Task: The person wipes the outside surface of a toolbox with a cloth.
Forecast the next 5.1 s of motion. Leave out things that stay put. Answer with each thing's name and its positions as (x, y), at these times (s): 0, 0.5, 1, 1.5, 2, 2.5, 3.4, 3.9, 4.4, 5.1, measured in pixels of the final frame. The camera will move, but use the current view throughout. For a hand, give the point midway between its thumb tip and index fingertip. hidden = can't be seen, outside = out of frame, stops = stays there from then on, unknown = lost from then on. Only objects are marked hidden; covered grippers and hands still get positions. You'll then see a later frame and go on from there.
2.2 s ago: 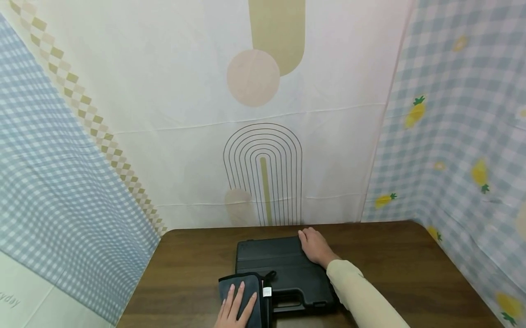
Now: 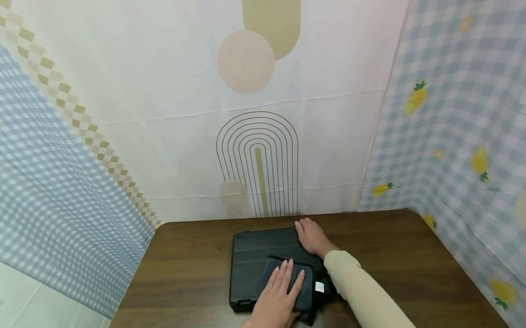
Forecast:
gray and pink cleaning cloth: (288, 287) (277, 291) (253, 296) (246, 298) (248, 291) (250, 273) (254, 245) (254, 244) hidden hidden
left hand: (305, 293) (289, 294) (260, 295) (254, 294) (255, 279) (258, 260) (259, 232) (259, 232) unknown

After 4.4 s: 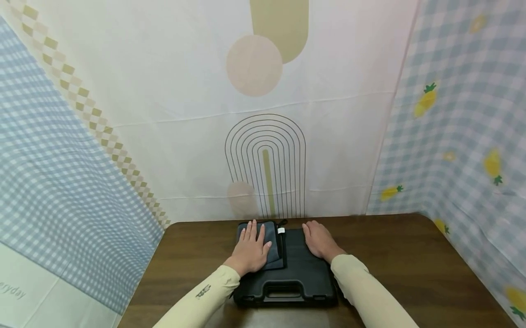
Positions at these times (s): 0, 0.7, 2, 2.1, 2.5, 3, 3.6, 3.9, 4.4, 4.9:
gray and pink cleaning cloth: hidden hidden (278, 288) (277, 290) (276, 290) (255, 293) (254, 289) (251, 278) (256, 242) (257, 238)

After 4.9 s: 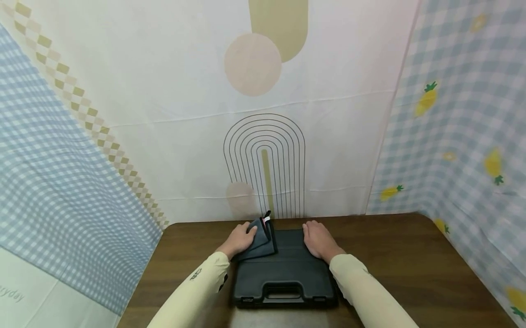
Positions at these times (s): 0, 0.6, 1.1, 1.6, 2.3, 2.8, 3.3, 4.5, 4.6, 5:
gray and pink cleaning cloth: (256, 239) (262, 238) (279, 240) (280, 241) (280, 253) (282, 271) (286, 291) (253, 296) stops
left hand: (257, 226) (267, 225) (285, 227) (287, 228) (293, 243) unknown

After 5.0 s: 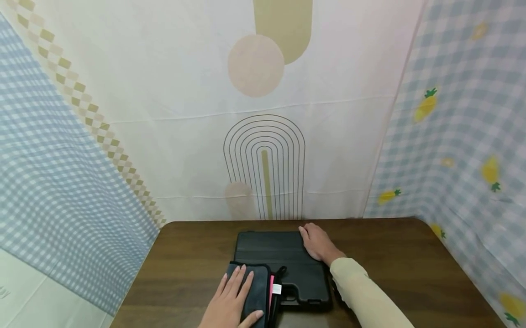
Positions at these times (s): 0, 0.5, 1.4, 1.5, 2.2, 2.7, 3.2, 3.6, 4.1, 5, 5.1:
gray and pink cleaning cloth: (249, 294) (255, 283) (260, 242) (260, 242) (257, 239) (251, 243) (250, 248) (247, 268) (245, 290) (223, 295) (217, 295)
left hand: (261, 289) (266, 270) (265, 230) (265, 230) (255, 227) (243, 235) (241, 239) (240, 257) (236, 279) (213, 285) (207, 286)

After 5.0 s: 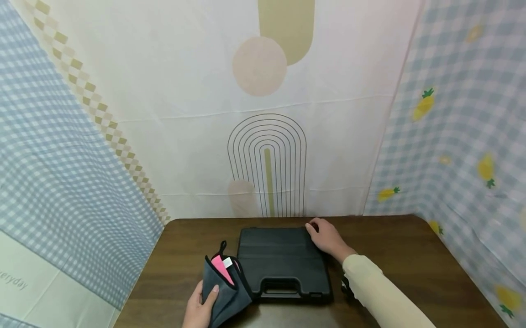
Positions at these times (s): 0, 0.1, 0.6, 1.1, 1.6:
gray and pink cleaning cloth: (226, 289) (220, 289) (191, 285) (199, 264) (201, 265)
left hand: (217, 279) (211, 280) (186, 273) (198, 254) (205, 258)
right hand: (308, 225) (311, 226) (335, 230) (346, 224) (347, 225)

